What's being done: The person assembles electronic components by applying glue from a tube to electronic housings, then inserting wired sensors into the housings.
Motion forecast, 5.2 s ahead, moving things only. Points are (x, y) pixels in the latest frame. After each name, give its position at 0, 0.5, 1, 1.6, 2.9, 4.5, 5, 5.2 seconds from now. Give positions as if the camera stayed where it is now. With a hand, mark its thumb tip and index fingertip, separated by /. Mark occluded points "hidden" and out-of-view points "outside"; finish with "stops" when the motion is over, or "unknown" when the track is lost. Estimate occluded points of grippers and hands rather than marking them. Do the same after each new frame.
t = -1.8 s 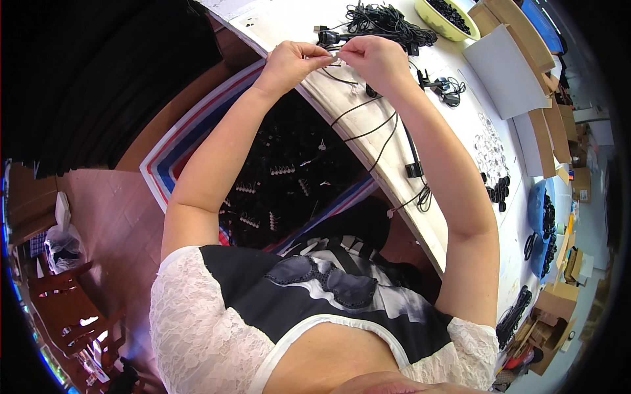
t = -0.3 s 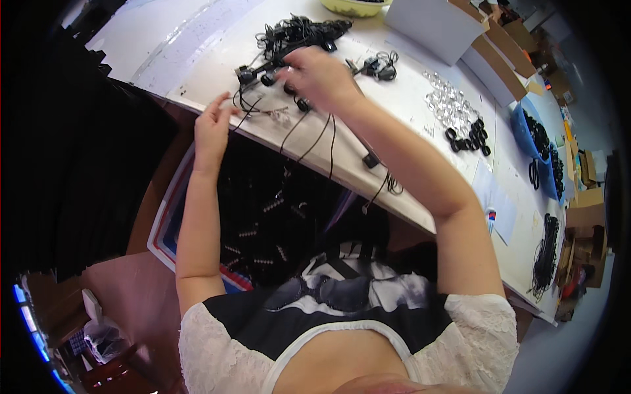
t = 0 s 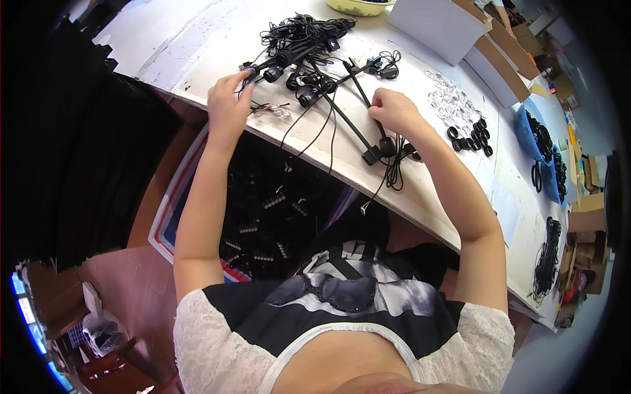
black gooseneck housing with wired sensor: (369, 104) (355, 106) (362, 95) (355, 85) (416, 184) (429, 256) (432, 262) (433, 269)
bunch of black gooseneck housings with cables: (300, 42) (305, 40) (302, 36) (295, 32) (304, 69) stops
left hand: (250, 85)/(246, 71) (289, 47)/(285, 46) (280, 53)/(275, 47) (268, 21)/(267, 27) (414, 163)/(420, 159) (431, 284)/(438, 262) (419, 264)/(431, 243) (416, 266)/(428, 252)
right hand: (372, 108)/(381, 106) (363, 121)/(361, 110) (364, 103)/(359, 94) (358, 95)/(353, 86) (409, 199)/(407, 208) (426, 256)/(428, 237) (431, 270)/(427, 266) (435, 279)/(432, 276)

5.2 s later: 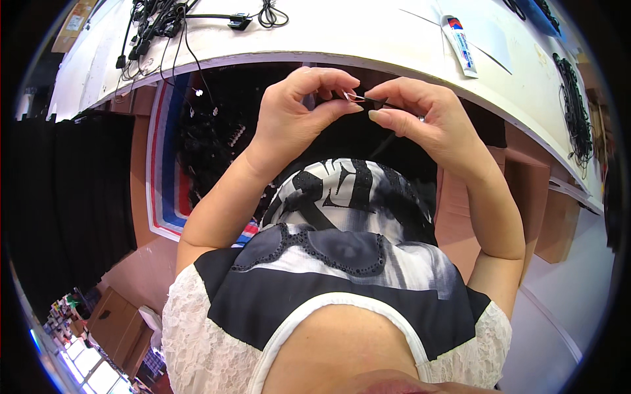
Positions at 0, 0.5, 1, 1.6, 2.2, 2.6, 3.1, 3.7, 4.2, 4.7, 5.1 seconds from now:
black gooseneck housing with wired sensor: (373, 101) (374, 133) (379, 131) (383, 113) (399, 116) (390, 108) (390, 114) (402, 121) (386, 82) (394, 105) (377, 114)
left hand: (347, 108)/(349, 81) (355, 122)/(350, 131) (360, 128)/(358, 131) (364, 135)/(375, 84) (385, 120)/(392, 100) (365, 106)/(378, 91) (366, 96)/(378, 98) (406, 161)/(407, 127) (368, 98)/(370, 84) (380, 102)/(382, 98) (334, 117)/(341, 113)
right hand: (379, 113)/(378, 114) (393, 138)/(389, 130) (392, 128)/(393, 128) (394, 115)/(392, 120) (407, 110)/(402, 121) (400, 93)/(392, 107) (400, 104)/(396, 113) (404, 95)/(395, 104) (395, 62)/(378, 35) (393, 82)/(385, 49) (391, 121)/(388, 123)

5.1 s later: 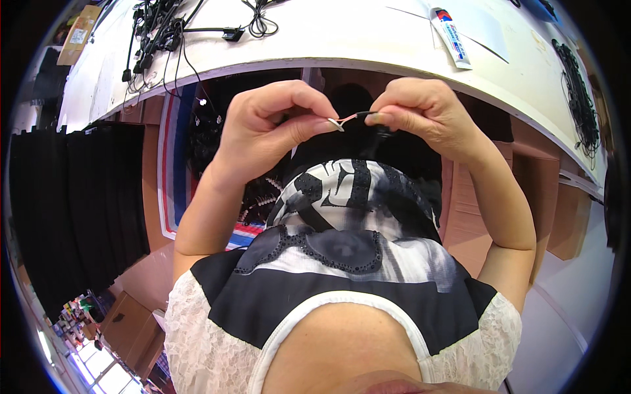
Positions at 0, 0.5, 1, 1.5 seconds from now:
black gooseneck housing with wired sensor: (363, 114) (355, 126) (360, 139) (353, 122)
left hand: (319, 121)/(325, 117) (325, 126)/(321, 132) (337, 148)/(339, 147) (339, 124)/(343, 117)
right hand: (378, 121)/(378, 123) (378, 133)/(383, 126) (384, 146)/(384, 137) (368, 121)/(364, 131)

